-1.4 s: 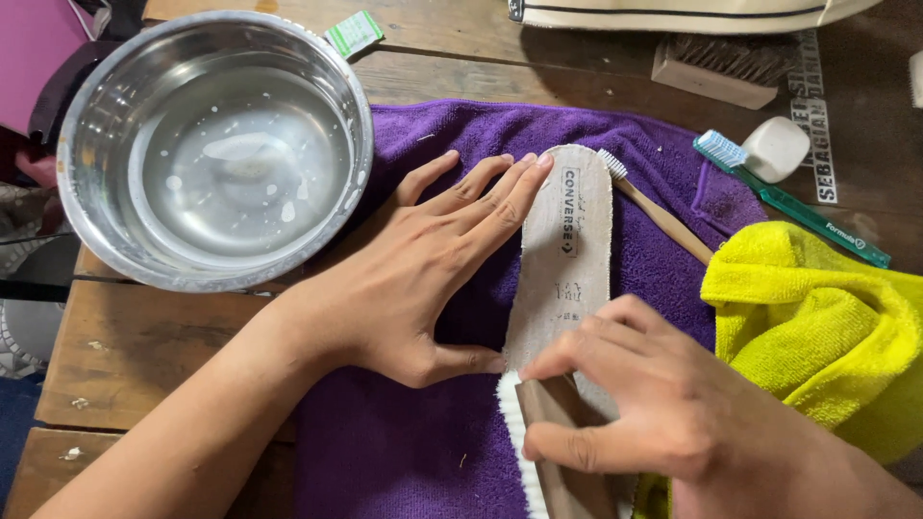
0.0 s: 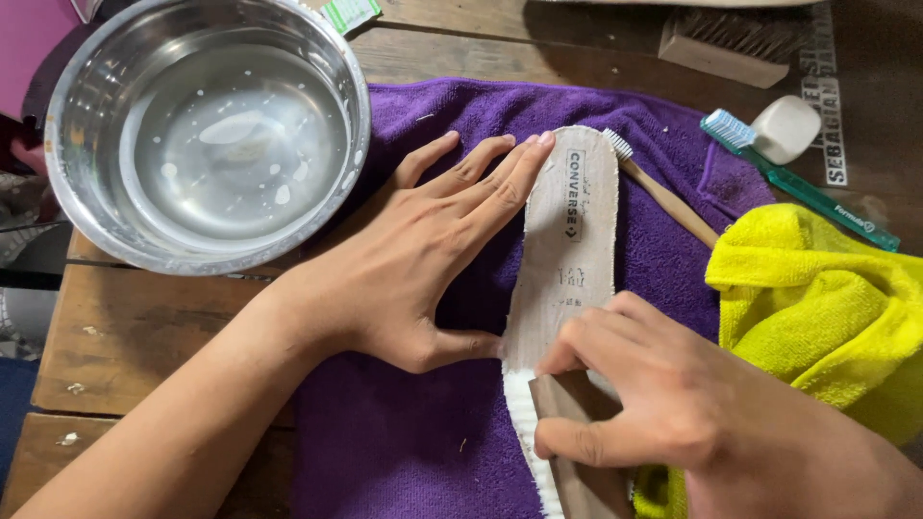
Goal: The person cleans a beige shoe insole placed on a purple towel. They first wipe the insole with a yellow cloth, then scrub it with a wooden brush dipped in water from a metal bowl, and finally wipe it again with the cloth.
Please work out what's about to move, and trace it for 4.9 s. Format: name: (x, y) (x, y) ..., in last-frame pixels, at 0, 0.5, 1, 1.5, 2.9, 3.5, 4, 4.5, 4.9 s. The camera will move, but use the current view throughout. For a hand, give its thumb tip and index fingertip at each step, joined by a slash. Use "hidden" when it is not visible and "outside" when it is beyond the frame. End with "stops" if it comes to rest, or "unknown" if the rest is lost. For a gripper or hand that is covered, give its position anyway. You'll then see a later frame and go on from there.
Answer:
wooden scrub brush with white bristles: (574, 447) (574, 371) (569, 425) (575, 461) (593, 269) (622, 324) (647, 244) (657, 308) (654, 331)
beige Converse shoe insole: (562, 320) (562, 320) (562, 320) (562, 320) (562, 320) (562, 320) (562, 320) (562, 320) (578, 336)
left hand: (507, 353)/(549, 150) (514, 355)/(549, 150) (510, 356)/(548, 151) (506, 357)/(549, 152) (521, 360)/(561, 154) (508, 358)/(559, 151) (513, 359)/(560, 150) (504, 353)/(554, 149) (517, 375)/(556, 141)
right hand: (579, 514)/(534, 424) (547, 465)/(537, 359) (567, 490)/(538, 412) (572, 467)/(543, 452) (565, 364)/(577, 256) (612, 400)/(593, 294) (609, 325)/(637, 223) (659, 410)/(628, 290) (666, 436)/(616, 312)

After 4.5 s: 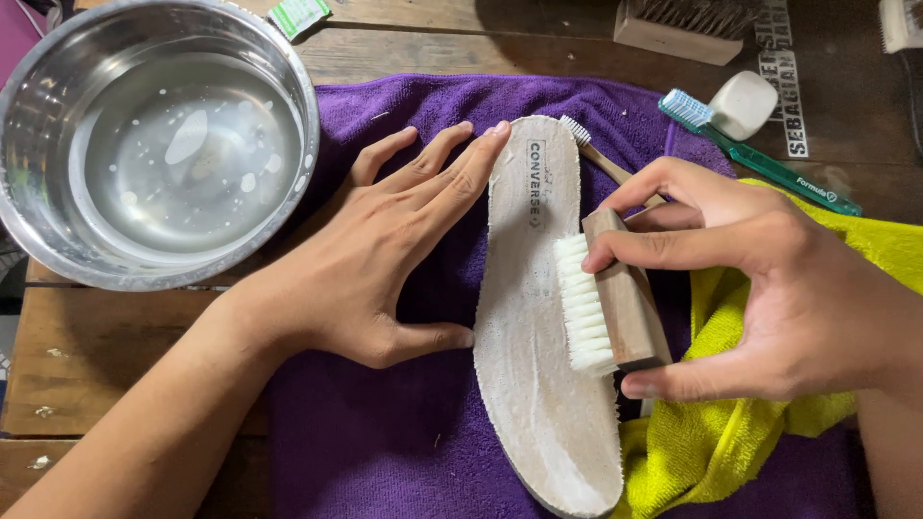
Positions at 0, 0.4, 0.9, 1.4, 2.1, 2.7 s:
wooden scrub brush with white bristles: (614, 294) (611, 318) (556, 311) (534, 253) (519, 230) (523, 227)
beige Converse shoe insole: (538, 316) (543, 327) (535, 353) stops
left hand: (471, 349)/(502, 142) (483, 370)/(502, 133) (489, 387)/(508, 152) (486, 399)/(505, 162) (483, 401)/(493, 152) (483, 403)/(497, 176)
right hand: (621, 396)/(585, 278) (627, 421)/(574, 301) (548, 407)/(532, 283) (508, 339)/(519, 232) (491, 311)/(515, 210) (496, 305)/(518, 198)

